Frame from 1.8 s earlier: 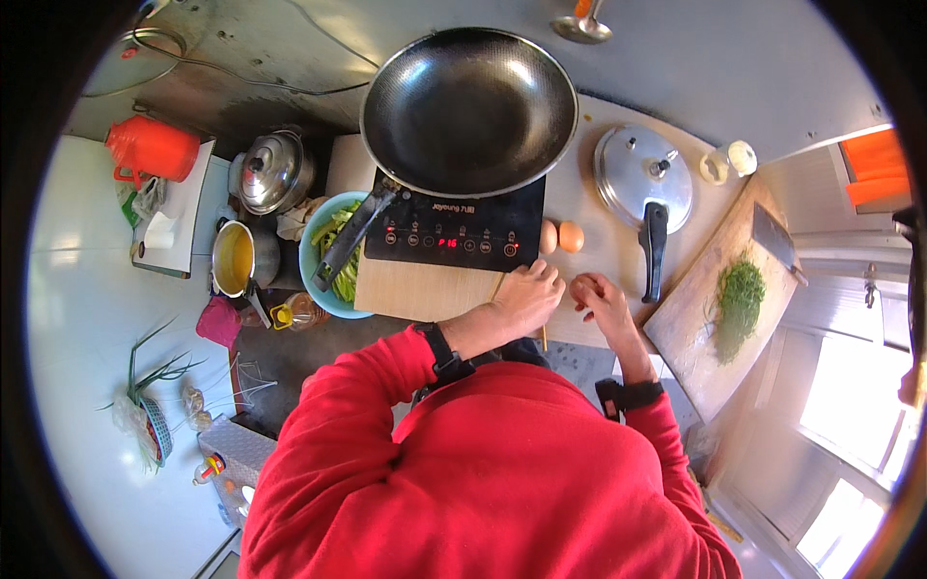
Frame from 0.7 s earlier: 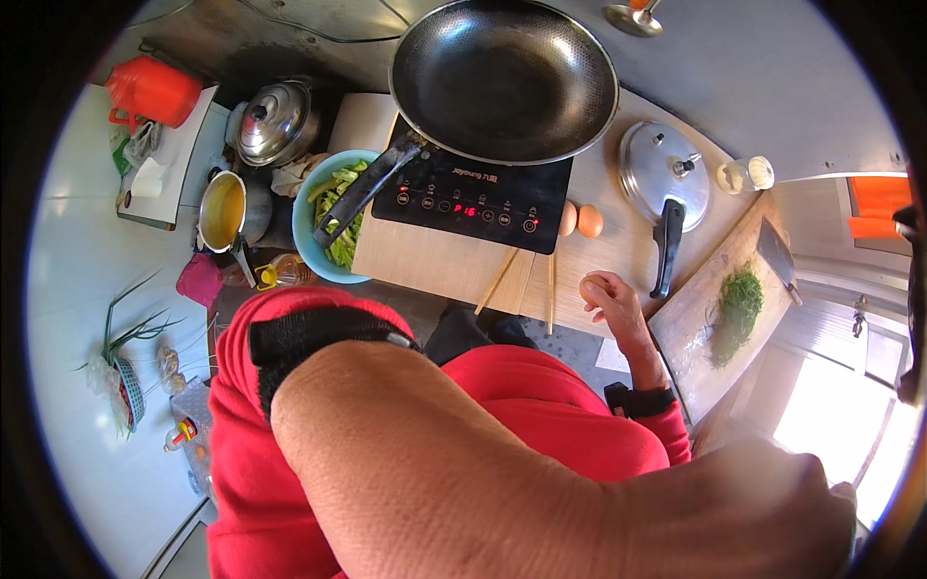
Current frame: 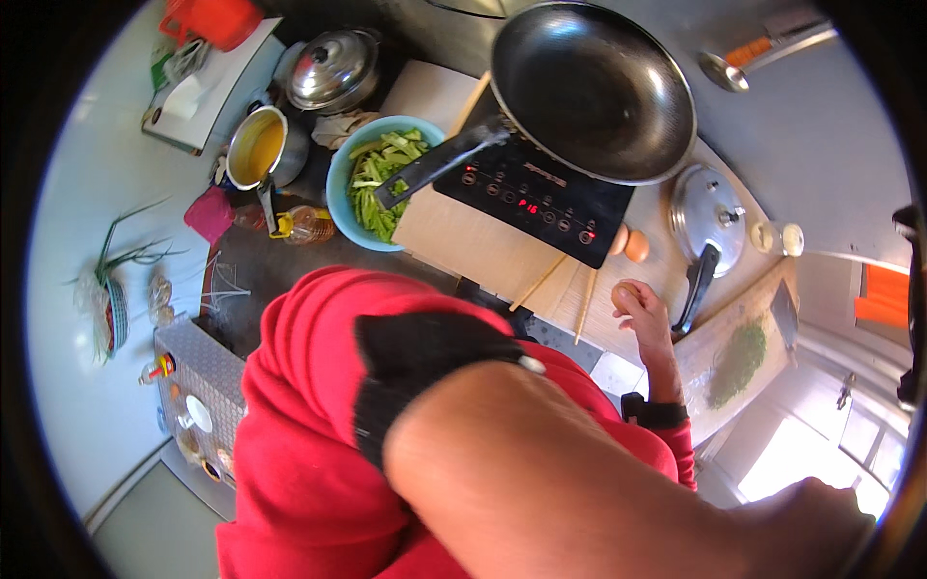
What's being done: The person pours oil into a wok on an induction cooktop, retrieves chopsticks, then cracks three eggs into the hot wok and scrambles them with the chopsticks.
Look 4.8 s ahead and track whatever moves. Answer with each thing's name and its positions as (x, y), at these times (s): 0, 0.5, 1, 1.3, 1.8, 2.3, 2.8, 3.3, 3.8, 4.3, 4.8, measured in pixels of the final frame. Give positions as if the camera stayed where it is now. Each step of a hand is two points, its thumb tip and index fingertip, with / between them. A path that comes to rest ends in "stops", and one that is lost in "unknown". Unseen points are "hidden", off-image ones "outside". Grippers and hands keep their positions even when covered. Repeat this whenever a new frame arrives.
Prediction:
brown egg: (623, 295) (625, 290) (625, 297) (625, 297) (628, 303) (633, 308) (633, 310) (635, 310) (631, 312) (627, 313) (630, 300)
left hand: outside/(746, 577) outside/(760, 573) (469, 157)/(446, 105) (471, 171)/(459, 158) (475, 196)/(461, 191) (495, 213)/(483, 207) (487, 214)/(468, 204) (489, 209)/(468, 208) (493, 211)/(468, 205) (467, 182)/(441, 151) (482, 286)/(479, 283)
right hand: (622, 291)/(618, 284) (623, 285)/(620, 277) (624, 291)/(622, 286) (623, 292)/(622, 287) (627, 296)/(624, 292) (631, 302)/(628, 298) (633, 305)/(629, 298) (635, 305)/(632, 300) (633, 307)/(628, 300) (626, 307)/(623, 302) (628, 287)/(625, 282)

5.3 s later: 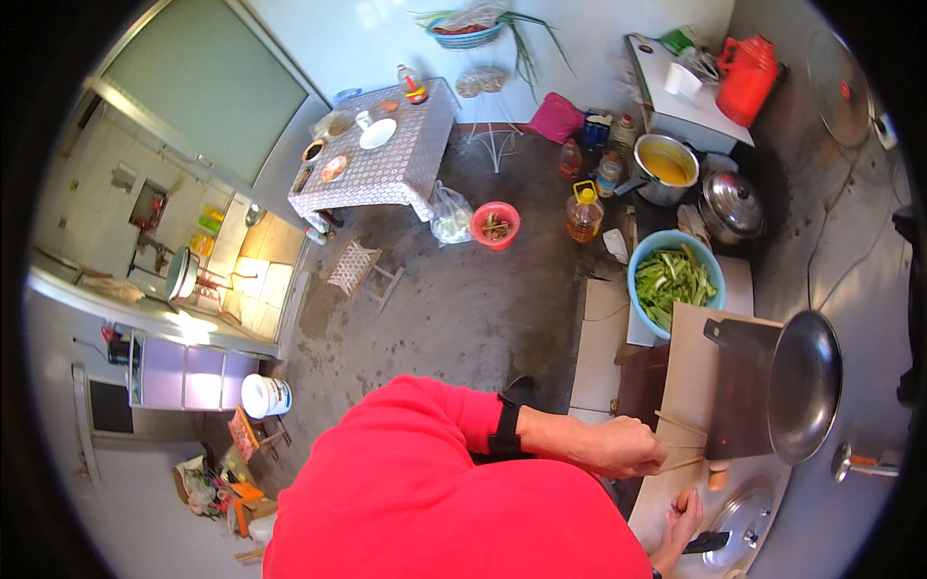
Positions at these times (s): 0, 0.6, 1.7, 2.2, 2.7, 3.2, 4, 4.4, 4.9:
brown egg: (681, 502) (694, 505) (687, 506) (683, 507) (694, 500) (741, 503) (733, 488) (733, 485) (758, 466)
left hand: (651, 473)/(644, 463) (580, 436)/(573, 414) (562, 283)/(566, 289) (511, 224)/(531, 255) (577, 216)/(609, 245) (781, 373)/(782, 360) (727, 371)/(760, 364) (727, 363)/(760, 367) (732, 372)/(759, 373)
right hand: (697, 491)/(690, 490) (708, 488)/(696, 495) (704, 496)/(691, 501) (701, 497)/(689, 500) (714, 493)/(704, 490) (739, 495)/(751, 490) (730, 478)/(735, 485) (731, 477)/(735, 485) (760, 456)/(763, 461)

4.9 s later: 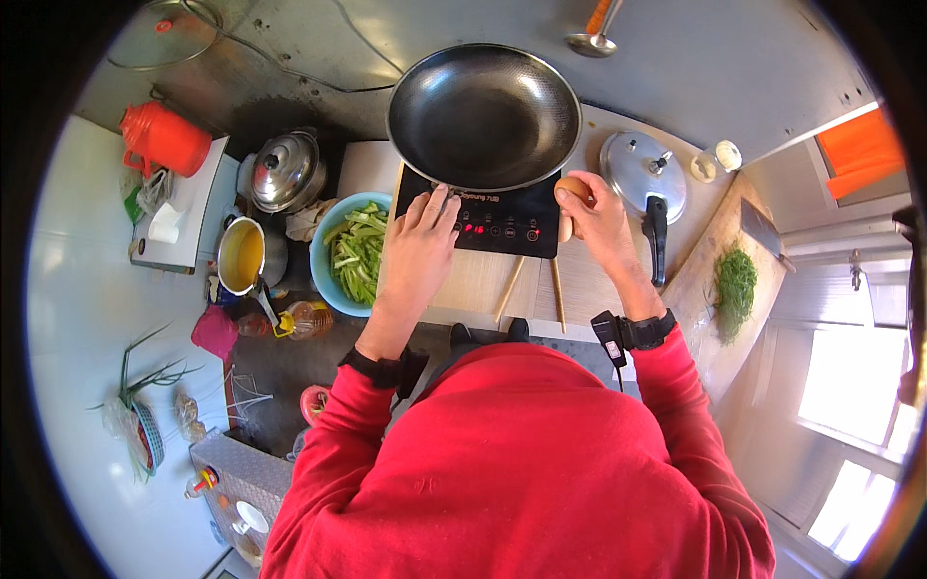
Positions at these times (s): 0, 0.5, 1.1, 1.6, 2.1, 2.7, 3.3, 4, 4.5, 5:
brown egg: (572, 191) (579, 169) (579, 159) (590, 143) (539, 97) (498, 98) (501, 109) (502, 119) (502, 109) (519, 110)
left hand: (452, 235)/(455, 199) (444, 242)/(437, 195) (432, 239)/(437, 196) (460, 205)/(447, 165) (526, 103)/(534, 73) (489, 103)/(491, 92) (494, 105)/(496, 102) (498, 115)/(501, 117) (495, 121)/(494, 107) (471, 106)/(470, 88)
right hand: (559, 194)/(568, 179) (564, 174)/(581, 157) (568, 159)/(589, 142) (590, 128)/(589, 129) (532, 70)/(527, 98) (498, 101)/(488, 101) (500, 108)/(485, 103) (500, 120)/(486, 112) (511, 121)/(497, 103) (523, 114)/(513, 88)

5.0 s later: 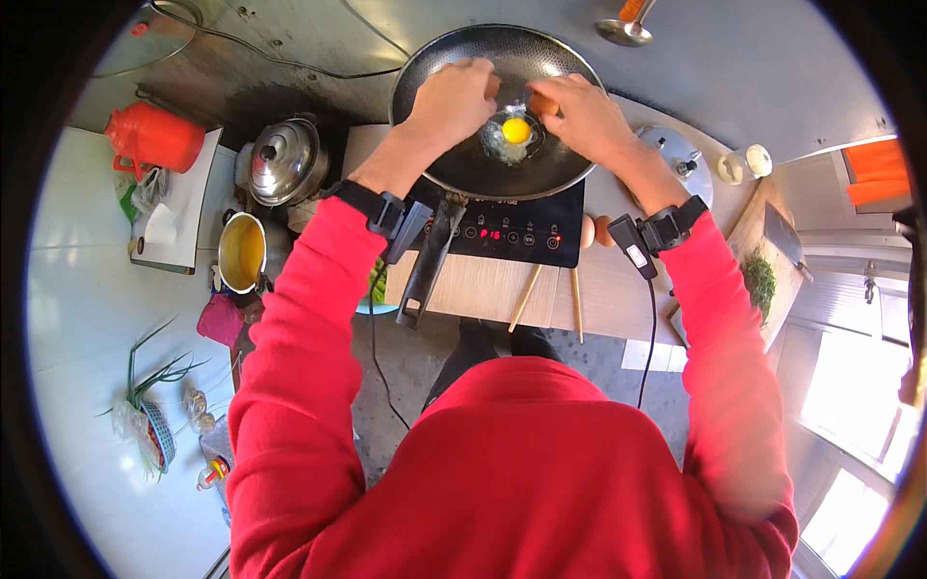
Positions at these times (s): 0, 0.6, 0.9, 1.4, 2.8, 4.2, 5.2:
brown egg: (542, 104) (637, 265) (645, 267) (648, 262) hidden hidden hidden
brown egg: (604, 230) (604, 230) (604, 230) (604, 230) (624, 215) (491, 106) (476, 62)
left hand: (487, 97)/(486, 77) (624, 274)/(613, 244) (529, 280)/(525, 249) (455, 263)/(458, 220) (521, 301)/(531, 272) (494, 119)/(492, 100) (470, 75)/(473, 61)
right hand: (547, 110)/(535, 80) (638, 263)/(645, 246) (641, 276)/(648, 251) (640, 267)/(649, 241) (609, 219)/(619, 189) (502, 107)/(490, 111) (502, 74)/(495, 47)

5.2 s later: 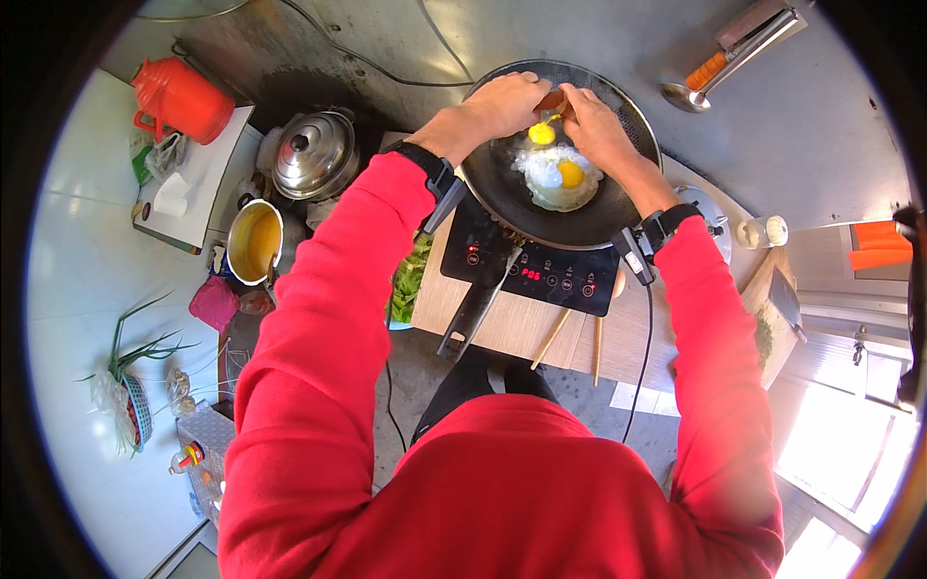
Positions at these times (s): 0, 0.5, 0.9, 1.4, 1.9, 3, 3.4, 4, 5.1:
brown egg: (552, 101) (603, 100) (644, 259) (656, 278) hidden (635, 292) stops
brown egg: (618, 282) (618, 282) (618, 282) (618, 282) (645, 270) (676, 199) (653, 160) (624, 128) (621, 113)
left hand: (534, 109)/(540, 95) (524, 104)/(515, 81) (640, 290)/(637, 234) (598, 357)/(602, 335) (578, 362)/(575, 342) (600, 296)/(600, 267) (635, 170)/(644, 132) (616, 133)/(613, 123) (599, 111)/(614, 95)
right hand: (566, 115)/(563, 86) (597, 119)/(603, 93) (660, 275)/(654, 252) (627, 302)/(641, 269) (630, 273)/(647, 246) (661, 211)/(673, 173) (660, 154)/(637, 160) (627, 133)/(605, 125) (630, 128)/(627, 107)

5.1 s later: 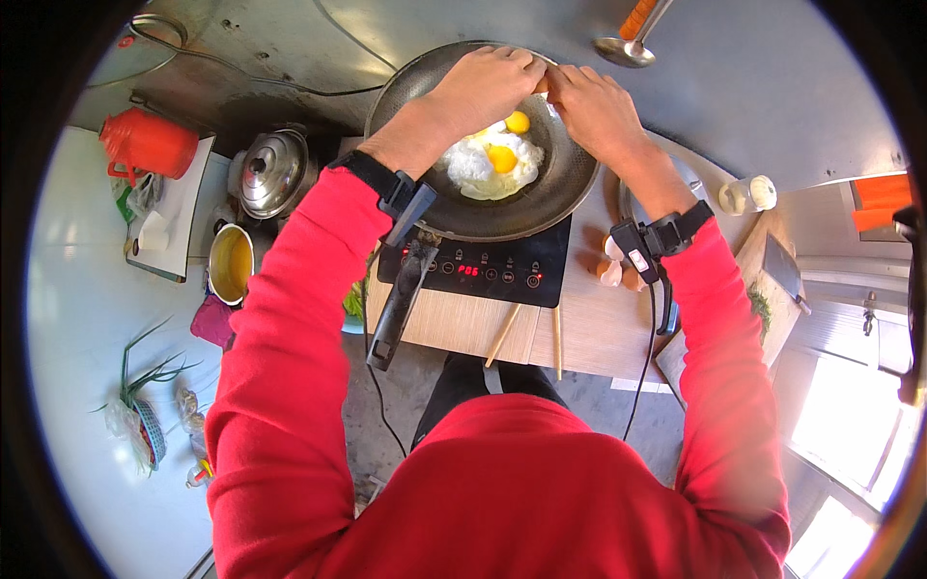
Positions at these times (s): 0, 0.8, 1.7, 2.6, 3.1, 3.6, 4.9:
brown egg: (545, 81) (552, 87) (643, 219) (613, 256) stops
pair of wooden chopsticks: (532, 339) (532, 339) (532, 339) (532, 339) (530, 330) (579, 361) (494, 189)
left hand: (520, 84)/(534, 64) (533, 117)/(520, 103) (631, 240)/(628, 181) (422, 350)/(402, 322) (450, 343)/(436, 321) (444, 330)/(424, 303) (439, 326)/(414, 292)
right hand: (560, 96)/(553, 73) (569, 91)/(563, 79) (646, 235)/(657, 211) (557, 333)/(527, 309) (525, 339)/(524, 334) (576, 338)/(579, 336) (504, 193)/(498, 173)

